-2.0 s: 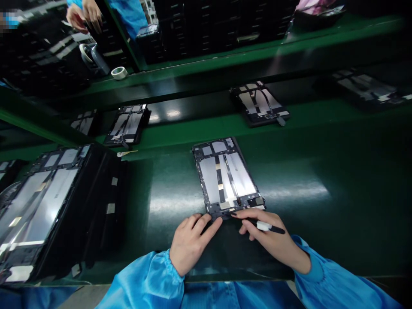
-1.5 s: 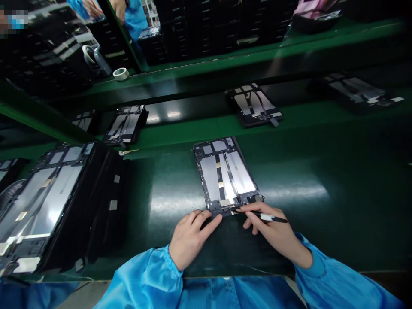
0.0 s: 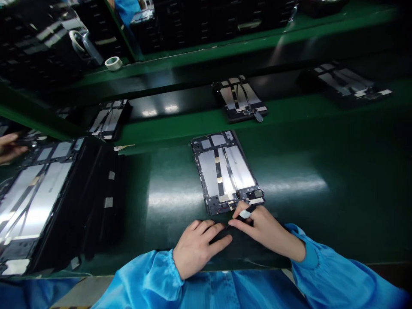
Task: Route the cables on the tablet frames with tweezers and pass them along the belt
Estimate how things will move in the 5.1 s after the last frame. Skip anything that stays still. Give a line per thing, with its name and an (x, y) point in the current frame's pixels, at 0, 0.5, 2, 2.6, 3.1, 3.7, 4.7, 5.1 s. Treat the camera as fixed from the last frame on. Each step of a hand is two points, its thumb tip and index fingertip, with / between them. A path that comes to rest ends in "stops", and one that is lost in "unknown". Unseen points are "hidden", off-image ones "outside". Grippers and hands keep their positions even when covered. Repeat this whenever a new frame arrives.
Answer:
black tweezers with white tape: (245, 214) (233, 180) (247, 186) (248, 185) (263, 182) (208, 155) (212, 116) (248, 160)
black tablet frame with silver panel: (225, 172) (222, 169) (223, 169) (223, 167) (223, 168) (170, 152) (122, 105) (122, 105)
black tablet frame with silver panel: (240, 98) (240, 98) (240, 98) (240, 98) (240, 98) (240, 98) (193, 92) (214, 140)
left hand: (220, 241)/(232, 235) (210, 222)/(216, 215) (207, 220)/(218, 213) (208, 219)/(219, 210) (210, 218)/(221, 210) (182, 189)/(185, 178) (169, 132)/(168, 116) (199, 179)/(192, 157)
right hand: (230, 220)/(233, 222) (217, 192)/(224, 194) (231, 193)/(235, 197) (230, 193)/(236, 197) (244, 180)/(249, 187) (195, 154)/(193, 157) (211, 116)/(212, 107) (237, 170)/(238, 147)

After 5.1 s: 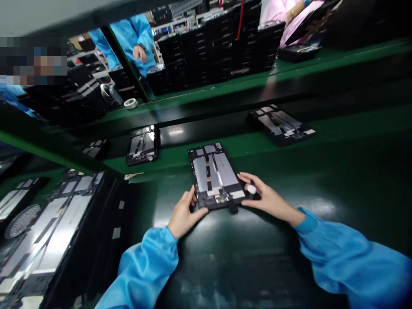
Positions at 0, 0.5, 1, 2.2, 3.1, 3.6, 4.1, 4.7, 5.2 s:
black tweezers with white tape: (251, 189) (280, 248) (244, 245) (243, 248) (272, 248) (262, 260) (255, 254) (235, 212) (232, 211)
black tablet frame with silver panel: (215, 175) (230, 204) (230, 203) (228, 199) (228, 201) (229, 202) (230, 202) (225, 199) (223, 199)
left hand: (205, 208)/(197, 185) (223, 248)/(220, 236) (223, 246)/(224, 240) (213, 254)/(225, 244) (212, 254)/(225, 247) (213, 263)/(225, 254) (228, 288)/(242, 283) (214, 257)/(220, 250) (214, 256)/(220, 249)
right hand: (241, 198)/(240, 175) (259, 238)/(251, 220) (229, 240)/(221, 230) (236, 241)/(221, 226) (249, 241)/(242, 241) (242, 259)/(235, 254) (239, 262)/(244, 265) (220, 226)/(227, 225) (217, 226)/(225, 227)

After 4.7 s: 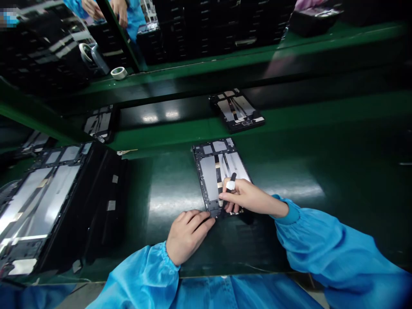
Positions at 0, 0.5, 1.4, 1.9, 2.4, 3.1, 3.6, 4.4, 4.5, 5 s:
black tweezers with white tape: (230, 185) (228, 185) (249, 188) (250, 191) (248, 191) (206, 172) (232, 128) (276, 206) (285, 209) (234, 213)
black tablet frame with silver panel: (221, 174) (220, 174) (222, 172) (225, 172) (226, 171) (177, 175) (142, 112) (117, 121) stops
black tablet frame with silver panel: (236, 109) (236, 109) (236, 109) (236, 109) (236, 109) (236, 109) (236, 109) (230, 174) (231, 175) (230, 172)
left hand: (208, 225)/(214, 219) (208, 224)/(214, 218) (206, 224)/(217, 216) (207, 222)/(219, 215) (213, 221)/(224, 212) (193, 205)/(195, 192) (169, 139)/(170, 126) (208, 217)/(206, 194) (210, 215)/(208, 198) (217, 214)/(218, 212)
right hand: (216, 198)/(222, 197) (213, 198)/(220, 199) (230, 193)/(236, 197) (233, 197)/(238, 200) (232, 196)/(237, 202) (195, 174)/(193, 178) (228, 127)/(228, 119) (259, 209)/(259, 191) (258, 208)/(257, 189) (221, 208)/(215, 205)

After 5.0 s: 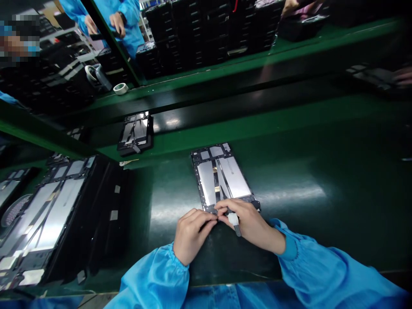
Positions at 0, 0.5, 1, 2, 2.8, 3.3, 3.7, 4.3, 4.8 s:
black tweezers with white tape: (233, 219) (230, 225) (231, 226) (252, 224) (257, 222) (254, 226) (253, 229) (238, 195) (228, 191)
left hand: (216, 221)/(217, 218) (211, 223)/(215, 221) (206, 227)/(214, 220) (206, 227)/(216, 218) (204, 229)/(215, 221) (216, 247)/(222, 237) (221, 259)/(233, 255) (211, 236)/(216, 230) (207, 230)/(212, 225)
right hand: (220, 214)/(214, 211) (225, 216)/(211, 214) (228, 216)/(211, 213) (235, 220)/(221, 210) (237, 219)/(231, 217) (234, 225)/(230, 222) (236, 234)/(241, 238) (222, 204)/(229, 206) (214, 203)/(220, 203)

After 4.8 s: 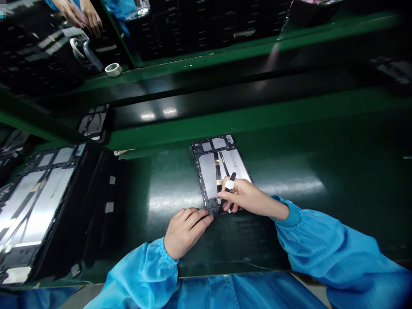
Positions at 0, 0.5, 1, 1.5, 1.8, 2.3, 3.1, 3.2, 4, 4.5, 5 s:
black tweezers with white tape: (230, 185) (230, 185) (248, 189) (248, 189) (248, 189) (252, 188) (255, 187) (252, 189) (118, 231) (262, 178) (250, 209)
black tablet frame with silver panel: (221, 173) (220, 172) (221, 173) (221, 171) (222, 171) (222, 171) (191, 98) stops
black tablet frame with silver panel: (31, 206) (31, 206) (31, 206) (31, 206) (31, 206) (31, 206) (31, 206) (31, 206) (12, 239) (225, 172) (227, 169)
left hand: (207, 223)/(213, 218) (204, 223)/(215, 215) (205, 222)/(215, 214) (205, 221)/(217, 212) (207, 221)/(218, 212) (208, 222)/(216, 214) (199, 201)/(199, 181) (95, 239)/(92, 215) unknown
right hand: (215, 196)/(221, 196) (217, 194)/(223, 195) (231, 195)/(236, 199) (231, 195)/(235, 199) (231, 195)/(235, 199) (234, 192)/(238, 197) (241, 182)/(235, 173) (236, 186)/(231, 176) (91, 246)/(111, 203) (252, 178)/(251, 166) (236, 202)/(228, 197)

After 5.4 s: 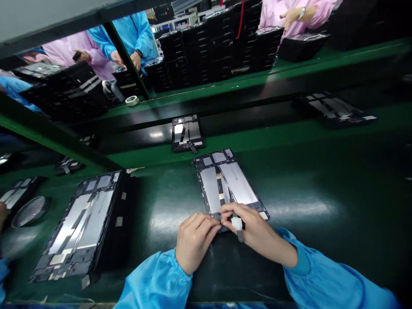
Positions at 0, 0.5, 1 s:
left hand: (219, 227)/(219, 224) (223, 232)/(220, 230) (210, 239)/(219, 230)
right hand: (225, 219)/(219, 216) (240, 230)/(216, 218) (241, 230)/(216, 214)

